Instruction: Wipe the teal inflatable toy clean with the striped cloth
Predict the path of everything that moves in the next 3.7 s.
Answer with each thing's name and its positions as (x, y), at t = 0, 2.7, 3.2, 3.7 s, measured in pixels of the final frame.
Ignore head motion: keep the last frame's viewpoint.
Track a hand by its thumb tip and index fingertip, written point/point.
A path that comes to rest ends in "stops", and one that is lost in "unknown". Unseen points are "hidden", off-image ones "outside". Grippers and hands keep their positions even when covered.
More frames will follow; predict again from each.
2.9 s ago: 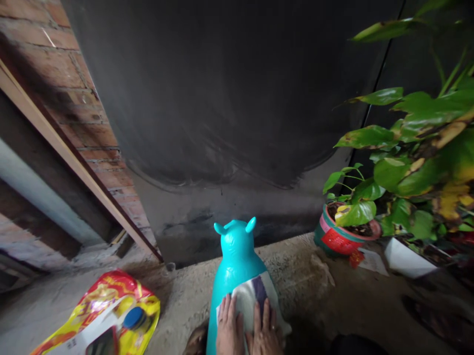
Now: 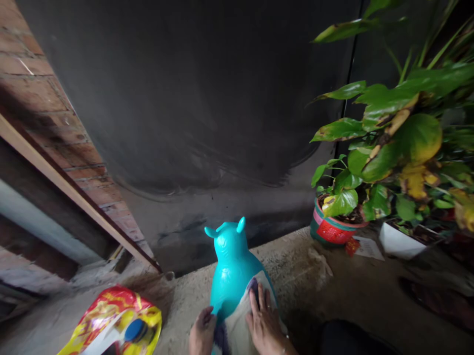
white and purple striped cloth: (244, 319) (262, 329) (263, 352) (253, 338)
right hand: (252, 316)/(252, 290) (249, 290)/(251, 296) (260, 330)/(267, 331) (267, 287)/(270, 296)

